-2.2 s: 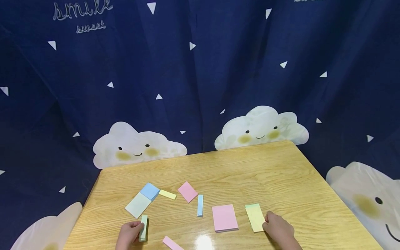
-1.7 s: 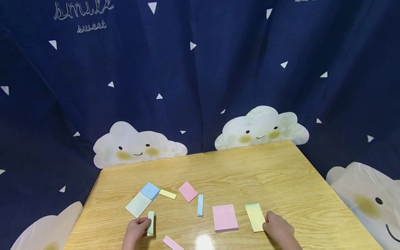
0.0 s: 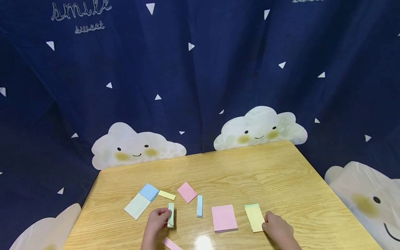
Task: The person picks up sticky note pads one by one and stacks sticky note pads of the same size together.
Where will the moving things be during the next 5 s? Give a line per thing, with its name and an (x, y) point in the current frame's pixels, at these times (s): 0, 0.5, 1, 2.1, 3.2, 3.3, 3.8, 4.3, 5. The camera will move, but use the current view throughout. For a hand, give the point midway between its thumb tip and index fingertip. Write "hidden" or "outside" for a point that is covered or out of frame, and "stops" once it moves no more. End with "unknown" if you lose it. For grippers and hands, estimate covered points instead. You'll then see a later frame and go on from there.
narrow green sticky note pad: (171, 215) (180, 212) (188, 209) (199, 205) stops
left hand: (172, 211) (182, 207) (190, 205) (200, 202) (199, 203) (199, 203) (199, 203) (194, 204) (181, 215)

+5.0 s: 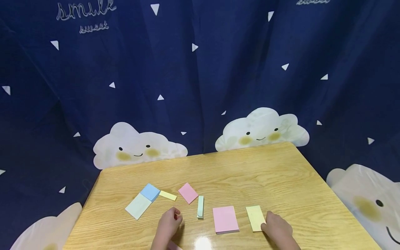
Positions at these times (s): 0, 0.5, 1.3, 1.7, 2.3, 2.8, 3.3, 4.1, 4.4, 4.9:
narrow pink sticky note pad: (174, 247) (174, 247) (179, 248) (178, 239) (175, 231) (176, 234) (175, 238) (180, 225) (182, 221) (185, 216)
left hand: (182, 215) (181, 228) (180, 249) (177, 241) (174, 233) (175, 232) (174, 238) (181, 224) (184, 220) (187, 215)

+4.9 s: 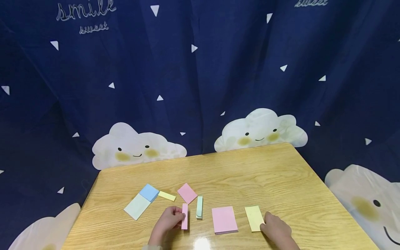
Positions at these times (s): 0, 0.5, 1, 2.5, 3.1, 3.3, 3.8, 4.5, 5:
narrow pink sticky note pad: (184, 216) (188, 212) (191, 209) (199, 206) stops
left hand: (186, 215) (189, 211) (193, 209) (199, 205) (199, 205) (197, 205) (191, 206) (184, 204) (180, 200)

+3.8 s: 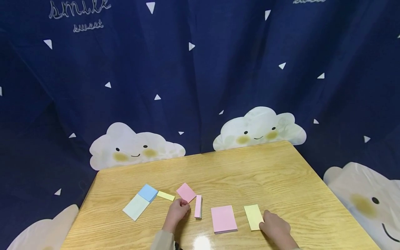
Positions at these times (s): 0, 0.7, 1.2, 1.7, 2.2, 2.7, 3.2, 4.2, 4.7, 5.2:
narrow yellow sticky note pad: (166, 196) (166, 196) (166, 196) (166, 196) (166, 196) (173, 196) (174, 197) (172, 202) (172, 204) (172, 212)
left hand: (190, 206) (183, 204) (179, 200) (174, 198) (171, 197) (171, 195) (170, 197) (170, 207) (168, 208) (170, 211)

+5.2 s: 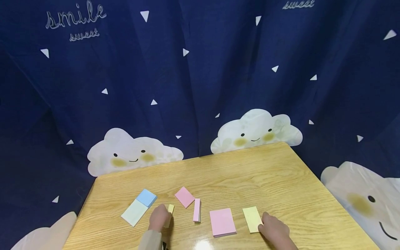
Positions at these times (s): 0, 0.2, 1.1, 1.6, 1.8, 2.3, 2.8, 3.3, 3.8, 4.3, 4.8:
narrow yellow sticky note pad: (169, 215) (170, 216) (172, 214) (173, 213) (175, 211) (180, 210) (186, 207) (192, 208) (196, 209) stops
left hand: (169, 216) (168, 217) (174, 215) (175, 213) (176, 212) (182, 209) (188, 207) (194, 208) (197, 209) (196, 209) (191, 208)

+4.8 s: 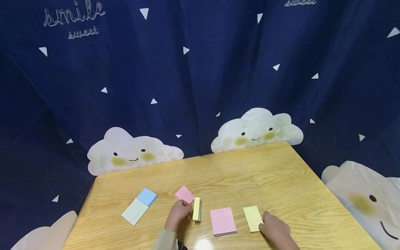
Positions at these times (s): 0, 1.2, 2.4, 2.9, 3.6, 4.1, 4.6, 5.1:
medium pink sticky note pad: (184, 195) (185, 196) (183, 199) (182, 202) (182, 203) (182, 206) (181, 207) (180, 203)
left hand: (191, 208) (182, 203) (182, 203) (178, 205) (182, 202) (177, 209) (179, 208) (179, 203)

